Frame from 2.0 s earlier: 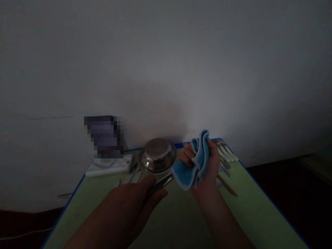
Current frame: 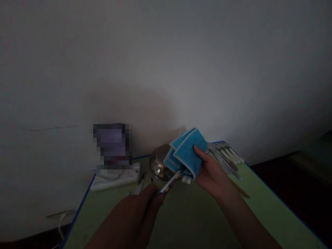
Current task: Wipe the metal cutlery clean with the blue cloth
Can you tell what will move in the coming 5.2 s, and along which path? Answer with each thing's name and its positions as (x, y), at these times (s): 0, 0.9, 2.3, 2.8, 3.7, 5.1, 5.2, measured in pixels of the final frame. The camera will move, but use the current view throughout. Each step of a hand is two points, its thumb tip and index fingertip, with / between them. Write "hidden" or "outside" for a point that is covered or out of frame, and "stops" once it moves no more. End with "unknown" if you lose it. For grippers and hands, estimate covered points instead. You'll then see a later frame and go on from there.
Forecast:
blue cleaning cloth: (186, 153) (198, 156) (204, 159) (193, 160) (213, 146) (207, 149) (206, 149)
metal table knife: (177, 175) (200, 188) (201, 196) (199, 199) (201, 181) (193, 179) (193, 180)
right hand: (192, 148)/(186, 144) (201, 148)/(199, 146) (213, 150)/(200, 142) (210, 150)/(191, 147) (225, 141)/(211, 135) (218, 144)/(206, 139) (218, 144)/(206, 139)

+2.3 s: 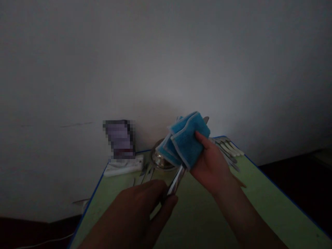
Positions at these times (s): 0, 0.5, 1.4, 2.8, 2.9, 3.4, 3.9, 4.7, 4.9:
blue cleaning cloth: (185, 140) (179, 143) (198, 132) (193, 135) (193, 135) (192, 135) (190, 136) (192, 138) (192, 139)
metal table knife: (182, 169) (179, 171) (184, 159) (178, 158) (178, 158) (180, 159) (180, 159) (176, 160) (179, 164)
left hand: (173, 198)/(168, 207) (175, 196)/(168, 204) (155, 197)/(154, 205) (152, 197)/(144, 201) (153, 194)/(147, 196) (159, 195)/(156, 199) (159, 195)/(158, 198) (154, 189)/(156, 199) (160, 193)/(153, 203)
right hand: (192, 132)/(182, 126) (193, 134)/(178, 133) (207, 127)/(196, 123) (201, 130)/(193, 127) (201, 130)/(193, 127) (200, 130)/(192, 127) (199, 131)/(190, 126) (199, 130)/(189, 130) (200, 131)/(192, 132)

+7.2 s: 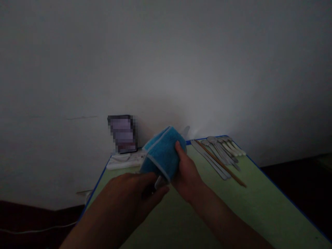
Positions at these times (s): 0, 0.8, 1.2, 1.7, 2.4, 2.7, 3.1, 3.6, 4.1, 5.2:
blue cleaning cloth: (163, 154) (177, 144) (166, 150) (181, 142) (188, 138) (199, 131) (193, 141) (189, 143) (188, 141) (234, 142)
metal table knife: (160, 180) (173, 171) (152, 168) (174, 169) (179, 164) (189, 157) (184, 167) (182, 168) (179, 167) (195, 158)
left hand: (164, 188)/(158, 194) (166, 198)/(157, 204) (155, 176)/(145, 172) (164, 185)/(166, 175) (164, 194)/(156, 204) (164, 197)/(157, 205) (152, 162)/(149, 165) (142, 155)/(144, 154) (161, 174)/(165, 171) (173, 178)/(174, 166)
right hand: (176, 142)/(165, 143) (188, 136)/(175, 136) (178, 141)/(168, 141) (193, 132)/(179, 130) (201, 126)/(189, 124) (207, 124)/(197, 121) (197, 127)/(189, 123) (193, 128)/(186, 127) (191, 131)/(185, 126) (235, 122)/(236, 134)

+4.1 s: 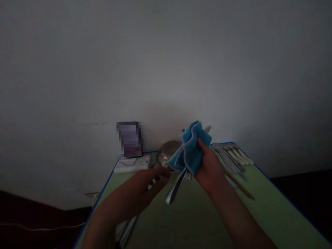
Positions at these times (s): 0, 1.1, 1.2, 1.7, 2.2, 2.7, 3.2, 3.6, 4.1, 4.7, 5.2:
blue cleaning cloth: (192, 149) (238, 152) (233, 152) (186, 149) (180, 153) (169, 152) (178, 160) (181, 171) (179, 174) (183, 172) (178, 175)
metal table knife: (183, 174) (199, 166) (196, 167) (179, 178) (179, 155) (166, 150) (152, 166) (155, 168) hidden hidden hidden
left hand: (166, 180)/(170, 177) (178, 184)/(179, 172) (178, 185)/(181, 174) (183, 189)/(183, 176) (172, 170)/(168, 173) (160, 160)/(158, 156) (168, 164)/(168, 163) (170, 164)/(170, 167) (168, 162)/(165, 174) (175, 174)/(170, 178) (173, 171)/(164, 181)
right hand: (196, 138)/(190, 134) (238, 132)/(239, 144) (233, 133)/(235, 142) (202, 136)/(189, 135) (191, 151)/(186, 164) (189, 153)/(182, 149) (191, 159)/(191, 135) (194, 149)/(190, 145) (191, 155)/(192, 152) (197, 143)/(192, 143) (190, 161)/(190, 159)

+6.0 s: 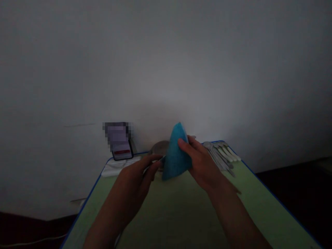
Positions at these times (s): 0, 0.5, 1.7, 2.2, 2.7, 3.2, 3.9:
blue cleaning cloth: (176, 154) (190, 139) (179, 139) (168, 151) (194, 143) (180, 141) (181, 143)
metal table knife: (162, 159) (159, 147) (170, 163) (165, 175) (183, 167) (179, 170) (179, 168)
left hand: (159, 163)/(163, 159) (146, 159)/(147, 157) (169, 171)/(173, 162) (164, 183)/(164, 182) (162, 217)/(169, 213) (162, 210)/(168, 214) (163, 205)/(169, 211)
right hand: (180, 139)/(177, 141) (202, 129)/(196, 127) (188, 138)/(190, 139) (176, 141)/(171, 139) (196, 129)/(191, 132) (184, 137)/(181, 132) (184, 136)/(183, 134)

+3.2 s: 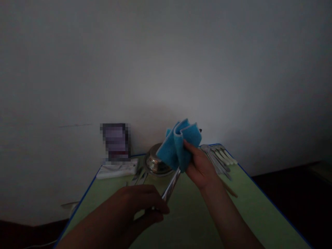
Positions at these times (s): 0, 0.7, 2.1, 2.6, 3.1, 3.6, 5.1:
blue cleaning cloth: (179, 144) (181, 146) (166, 147) (160, 147) (164, 146) (166, 150) (189, 141)
metal table knife: (178, 172) (177, 171) (173, 153) (165, 152) (169, 151) (168, 154) (179, 168)
left hand: (161, 214)/(166, 218) (161, 209)/(167, 214) (165, 168)/(162, 174) (157, 162)/(154, 156) (159, 161)/(155, 158) (163, 164)/(158, 157) (163, 199)/(160, 207)
right hand: (183, 140)/(181, 135) (184, 139)/(182, 136) (171, 145)/(169, 139) (169, 147)/(162, 145) (175, 144)/(170, 141) (175, 144)/(165, 142) (201, 136)/(192, 131)

